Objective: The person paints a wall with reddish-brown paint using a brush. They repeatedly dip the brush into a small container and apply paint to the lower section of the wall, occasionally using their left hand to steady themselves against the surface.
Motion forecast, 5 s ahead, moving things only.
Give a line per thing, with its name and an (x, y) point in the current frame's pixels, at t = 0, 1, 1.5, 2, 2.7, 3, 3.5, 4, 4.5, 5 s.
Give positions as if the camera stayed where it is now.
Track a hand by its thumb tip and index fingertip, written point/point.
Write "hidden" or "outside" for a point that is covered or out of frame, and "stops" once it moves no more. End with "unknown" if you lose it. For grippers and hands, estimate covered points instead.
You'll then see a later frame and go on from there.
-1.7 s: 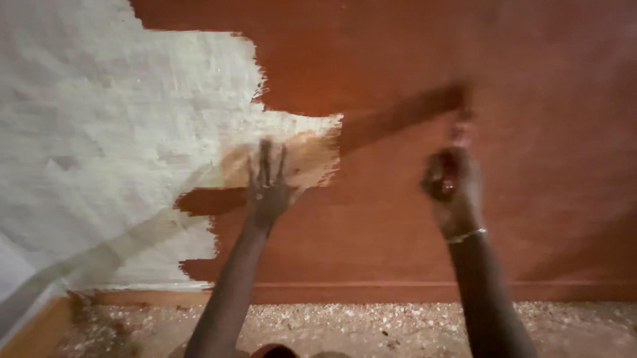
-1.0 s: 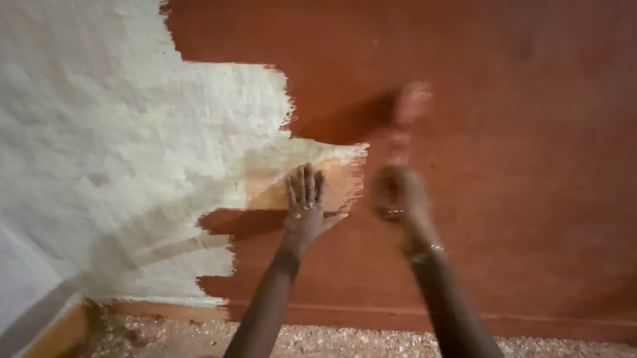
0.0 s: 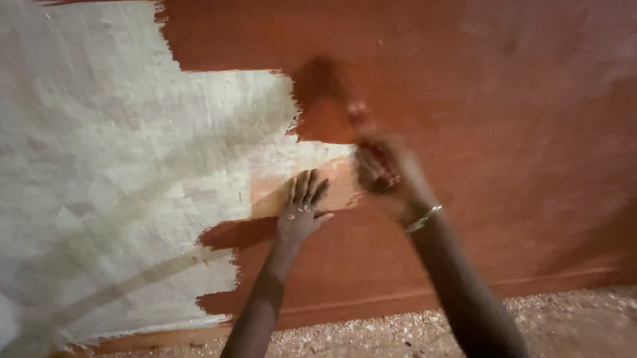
paintbrush with red handle: (356, 113) (441, 155) (426, 156) (292, 177) (270, 166) (441, 130) (360, 103) (359, 167) (529, 161) (495, 156)
right hand: (370, 139)/(366, 154) (441, 164)/(435, 187) (423, 169)/(417, 184) (323, 190)/(324, 207) (304, 177)/(313, 197) (423, 134)/(422, 155) (380, 137)/(376, 143) (380, 187)/(389, 207) (509, 169)/(506, 189) (495, 175)/(494, 189)

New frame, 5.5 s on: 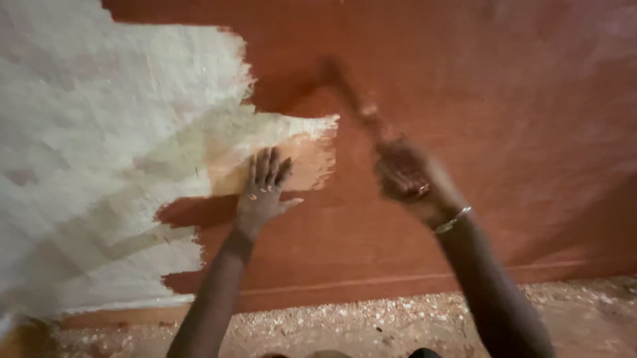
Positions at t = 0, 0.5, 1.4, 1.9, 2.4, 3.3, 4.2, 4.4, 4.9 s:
paintbrush with red handle: (369, 116) (286, 65) (311, 81) (266, 150) (429, 134) (342, 186) outside outside outside
left hand: (301, 200)/(289, 155) (302, 197)/(289, 152) (303, 196)/(294, 152) (301, 191)/(295, 153) (306, 201)/(294, 155) (307, 202)/(293, 155) outside outside (252, 357)/(251, 357)
right hand: (400, 143)/(402, 159) (321, 92)/(322, 114) (334, 110)/(336, 127) (296, 168)/(302, 186) (405, 146)/(399, 165) (371, 204)/(373, 221) outside outside outside

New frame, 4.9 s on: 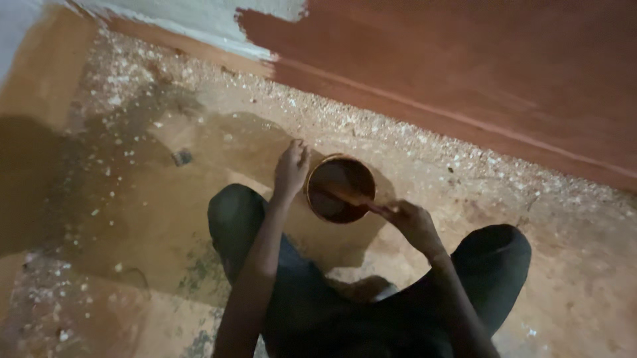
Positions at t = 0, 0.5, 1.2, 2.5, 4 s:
paintbrush with red handle: (364, 202) (402, 185) outside (556, 99) outside
left hand: (307, 146)/(304, 145) (299, 137)/(300, 141) outside outside outside
right hand: (384, 211)/(386, 205) (420, 225)/(413, 227) outside (557, 131)/(583, 116) outside

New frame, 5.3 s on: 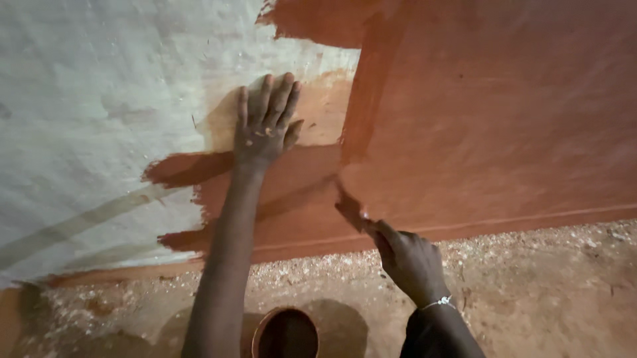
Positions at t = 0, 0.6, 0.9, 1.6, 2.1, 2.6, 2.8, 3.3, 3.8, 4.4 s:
paintbrush with red handle: (363, 219) (364, 194) (380, 178) (378, 232) (458, 77) (373, 250) (409, 233) (326, 228) (335, 210) (339, 200)
right hand: (374, 227)/(373, 213) (382, 226)/(380, 208) (395, 210)/(399, 199) (393, 253)/(396, 237) (458, 155)/(459, 138) (383, 272)/(381, 272) (396, 265)/(402, 260) (345, 259)/(348, 244) (349, 240)/(347, 236) (352, 239)/(355, 221)

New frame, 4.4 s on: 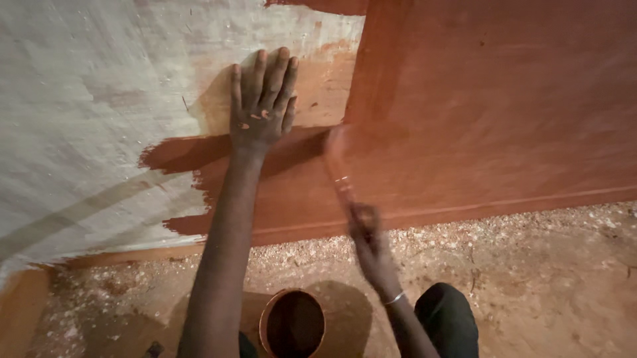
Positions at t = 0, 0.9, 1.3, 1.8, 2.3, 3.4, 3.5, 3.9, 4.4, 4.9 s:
paintbrush with red handle: (343, 186) (361, 203) (355, 186) (460, 170) (515, 157) (479, 123) (519, 123) (400, 94) (297, 101) (299, 98)
right hand: (357, 227)/(361, 209) (368, 235)/(366, 226) (369, 230)/(371, 219) (433, 209)/(443, 201) (469, 191)/(484, 179) (453, 175)/(471, 150) (476, 168)/(499, 145) (421, 150)/(421, 120) (376, 150)/(363, 122) (371, 149)/(369, 146)

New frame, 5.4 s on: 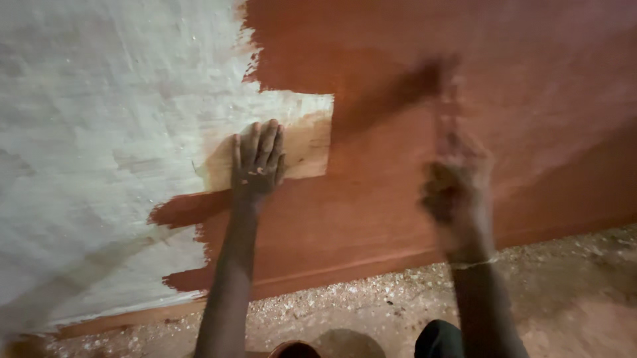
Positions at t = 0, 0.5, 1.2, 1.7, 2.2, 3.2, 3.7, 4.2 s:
paintbrush with red handle: (449, 124) (524, 138) (505, 121) (453, 113) (342, 187) (418, 221) (440, 221) (392, 232)
right hand: (437, 164)/(444, 149) (490, 154)/(499, 127) (484, 150)/(479, 132) (489, 162)/(489, 165) (394, 226)/(393, 228) (422, 268)/(420, 266) (446, 263)/(447, 264) (409, 270)/(406, 263)

